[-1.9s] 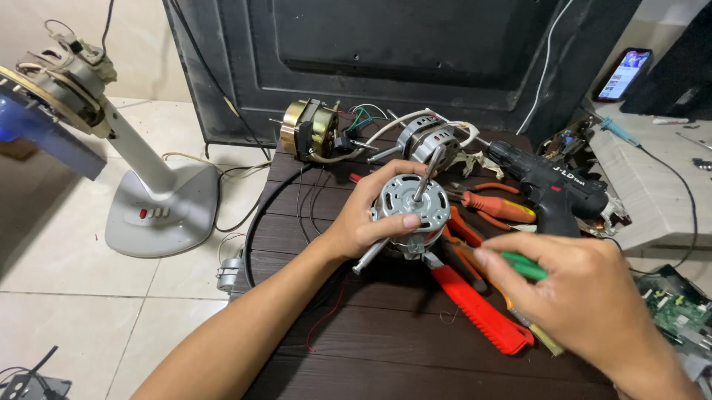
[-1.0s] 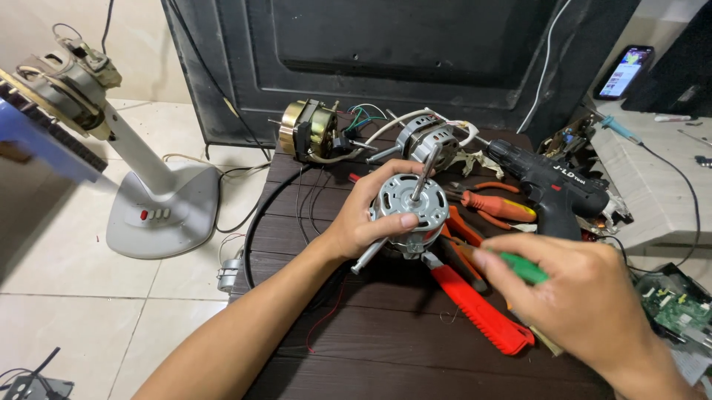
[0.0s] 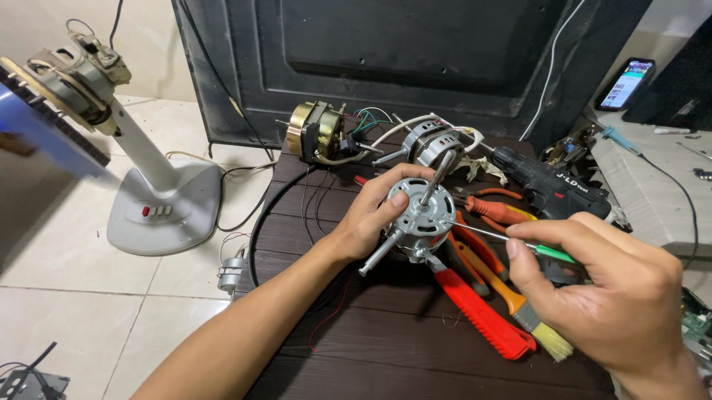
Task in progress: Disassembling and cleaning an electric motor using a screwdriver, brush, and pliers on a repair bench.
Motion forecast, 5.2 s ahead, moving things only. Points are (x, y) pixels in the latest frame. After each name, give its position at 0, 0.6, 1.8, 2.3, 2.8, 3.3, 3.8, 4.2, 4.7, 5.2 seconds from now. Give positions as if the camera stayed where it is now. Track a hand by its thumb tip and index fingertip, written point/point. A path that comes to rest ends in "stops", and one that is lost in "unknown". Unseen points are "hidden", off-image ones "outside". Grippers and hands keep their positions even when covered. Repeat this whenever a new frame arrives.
green-handled screwdriver: (528, 247) (516, 250) hidden hidden hidden (452, 339) (422, 361) stops
orange-handled paintbrush: (514, 301) (514, 301) (514, 301) (514, 301) (514, 301) (514, 301) (514, 301) (525, 305) (558, 296) (547, 270)
red utility knife: (478, 309) (478, 309) (478, 309) (478, 309) (478, 309) (478, 309) (494, 329) (481, 350) stops
left hand: (405, 200)/(433, 178) (406, 199)/(431, 176) (416, 210)/(437, 182) (414, 204)/(434, 180) (412, 194)/(434, 181) (398, 182)/(430, 165) (423, 206)/(420, 172) (440, 232)/(432, 179) (434, 234)/(424, 170) (433, 219)/(419, 165)
right hand: (524, 250)/(522, 237) (505, 258)/(494, 237) (443, 210)/(478, 229) (444, 213)/(491, 250) (444, 209)/(514, 260) (426, 333)/(435, 300) (493, 352)/(499, 314) (526, 314)/(529, 293) (547, 312)/(555, 271) (539, 284)/(536, 253)

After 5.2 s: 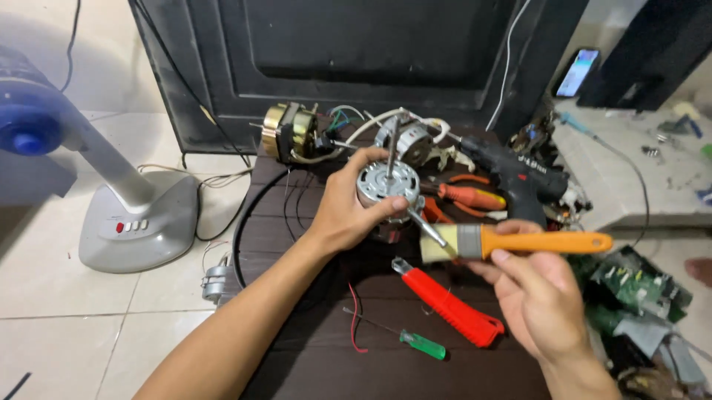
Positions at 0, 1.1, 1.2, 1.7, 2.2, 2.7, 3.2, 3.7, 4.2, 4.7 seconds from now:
silver electric motor: (387, 193) (390, 192) (392, 192) (395, 193) (401, 194) (411, 203) (398, 205) stops
orange-handled paintbrush: (506, 242) (489, 265) (490, 287) (437, 299) (471, 294) (480, 285) (449, 294) (463, 302) (488, 269) (475, 281)
left hand: (403, 205)/(389, 158) (409, 201)/(389, 159) (408, 199)/(389, 156) (413, 202)/(396, 164) (405, 189)/(397, 170) (407, 195)/(410, 171) (410, 212)/(389, 188) (412, 222)/(413, 176) (416, 220)/(408, 178) (406, 213)/(407, 175)
right hand: (502, 257)/(498, 230) (470, 262)/(470, 242) (470, 284)/(476, 278) (429, 313)/(419, 283) (452, 286)/(453, 269) (468, 264)/(469, 255) (434, 299)/(426, 267) (438, 302)/(434, 280) (471, 252)/(470, 241) (456, 274)/(453, 265)

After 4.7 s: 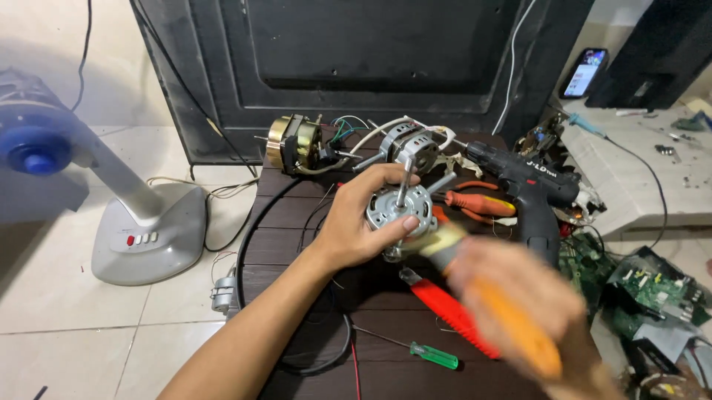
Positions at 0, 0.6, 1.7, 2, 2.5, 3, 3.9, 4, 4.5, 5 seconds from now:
orange-handled paintbrush: (485, 293) (516, 255) (517, 274) (477, 246) (464, 274) (518, 207) (497, 269) (493, 271) (493, 278) (493, 287)
left hand: (412, 223)/(411, 184) (397, 222)/(415, 188) (393, 198)/(409, 177) (387, 191)/(405, 173) (394, 193)/(407, 174) (394, 191)/(404, 179) (401, 195)/(398, 171) (400, 193)/(398, 172) (401, 194)/(401, 173) (423, 221)/(399, 182)
right hand: (465, 286)/(462, 277) (494, 246)/(495, 232) (488, 252)/(499, 243) (454, 246)/(466, 242) (426, 285)/(422, 265) (496, 199)/(491, 193) (466, 258)/(467, 247) (469, 256)/(471, 244) (471, 269)/(474, 251) (475, 278)/(473, 259)

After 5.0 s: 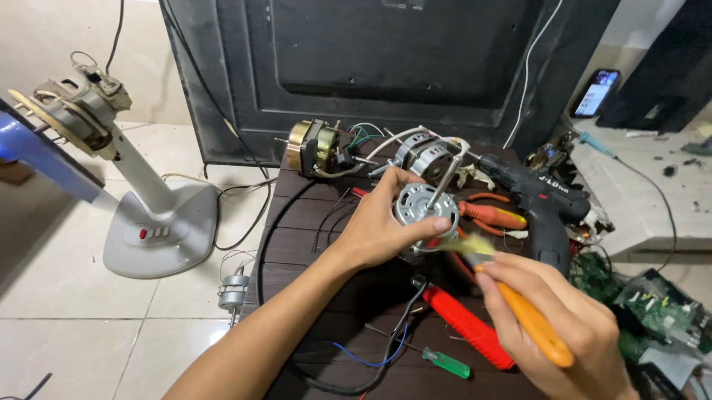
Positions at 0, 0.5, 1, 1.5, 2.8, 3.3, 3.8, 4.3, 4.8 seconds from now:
silver electric motor: (426, 217) (425, 217) (427, 218) (426, 218) (407, 211) (429, 238) (421, 237) (417, 228) (430, 220)
orange-handled paintbrush: (511, 294) (519, 286) (534, 269) (523, 274) (491, 299) (516, 216) (515, 221) (502, 217) (504, 235)
left hand: (442, 228)/(417, 190) (431, 211)/(420, 182) (435, 219)/(430, 187) (435, 218)/(430, 188) (387, 197)/(418, 181) (419, 218)/(448, 206) (408, 213)/(441, 203) (402, 203)/(426, 189) (452, 253)/(433, 199)
right hand: (492, 286)/(491, 267) (504, 287)/(505, 262) (518, 265)/(518, 245) (507, 268)/(507, 247) (469, 308)/(458, 287) (495, 221)/(487, 213) (485, 232)/(479, 218) (463, 225)/(469, 206) (478, 212)/(469, 196)

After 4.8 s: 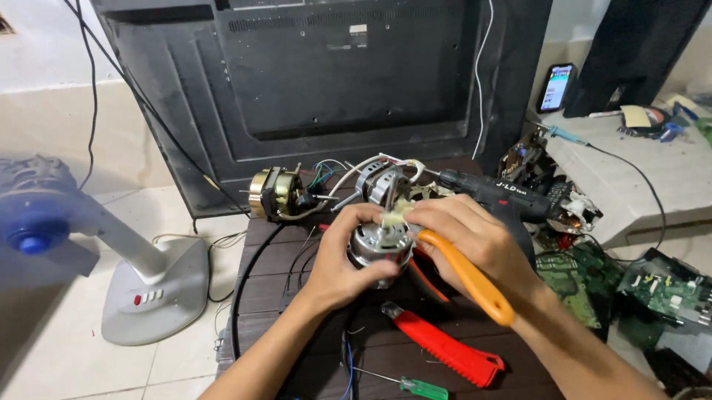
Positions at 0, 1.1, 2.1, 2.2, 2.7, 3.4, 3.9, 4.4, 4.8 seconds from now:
orange-handled paintbrush: (443, 250) (441, 274) (448, 279) (462, 256) (471, 254) (530, 272) (477, 323) (471, 324) (471, 324)
orange and black pliers: (427, 272) (427, 272) (427, 272) (427, 272) (427, 272) (427, 272) (427, 272) (419, 256) (483, 280)
left hand: (401, 274)/(383, 224) (393, 272)/(380, 228) (388, 264)/(385, 231) (384, 264)/(385, 231) (404, 279)/(380, 233) (398, 273)/(386, 213) (374, 251)/(381, 209) (405, 266)/(387, 220) (392, 258)/(382, 222)
right hand: (417, 232)/(404, 219) (418, 261)/(389, 239) (410, 254)/(394, 249) (426, 229)/(418, 214) (427, 222)/(419, 206) (495, 265)/(501, 275) (485, 332)/(516, 315) (434, 283)/(442, 253) (528, 312)/(543, 274)

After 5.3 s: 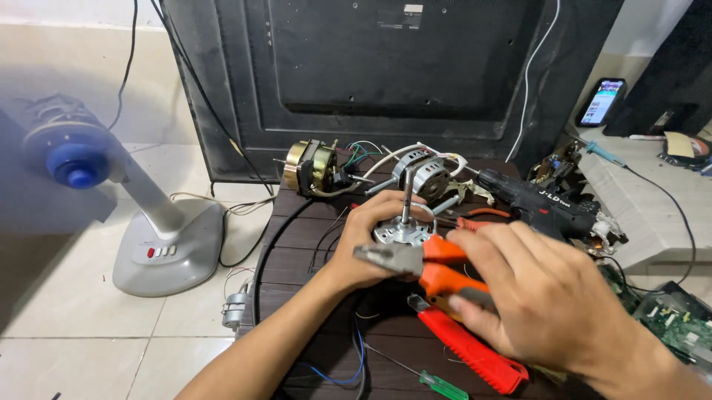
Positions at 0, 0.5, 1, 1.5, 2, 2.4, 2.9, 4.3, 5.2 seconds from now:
silver electric motor: (403, 233) (405, 238) (406, 242) (407, 242) (412, 246) (413, 245) (414, 243) (357, 194) (412, 239)
orange and black pliers: (439, 267) (471, 235) (450, 313) (484, 342) (485, 312) (485, 254) (480, 312) (454, 250) (456, 250)
left hand: (419, 266)/(427, 219) (428, 259)/(425, 220) (431, 265)/(429, 227) (431, 264)/(433, 224) (435, 268)/(442, 228) (441, 271)/(440, 233) (437, 267)/(439, 225) (392, 203)/(346, 158) (444, 264)/(423, 221)
right hand: (447, 293)/(457, 232) (482, 262)/(494, 208) (461, 337)/(457, 269) (479, 369)/(462, 284) (490, 335)/(483, 263) (486, 275)/(488, 225) (499, 342)/(488, 276) (449, 276)/(476, 253) (442, 269)/(454, 248)

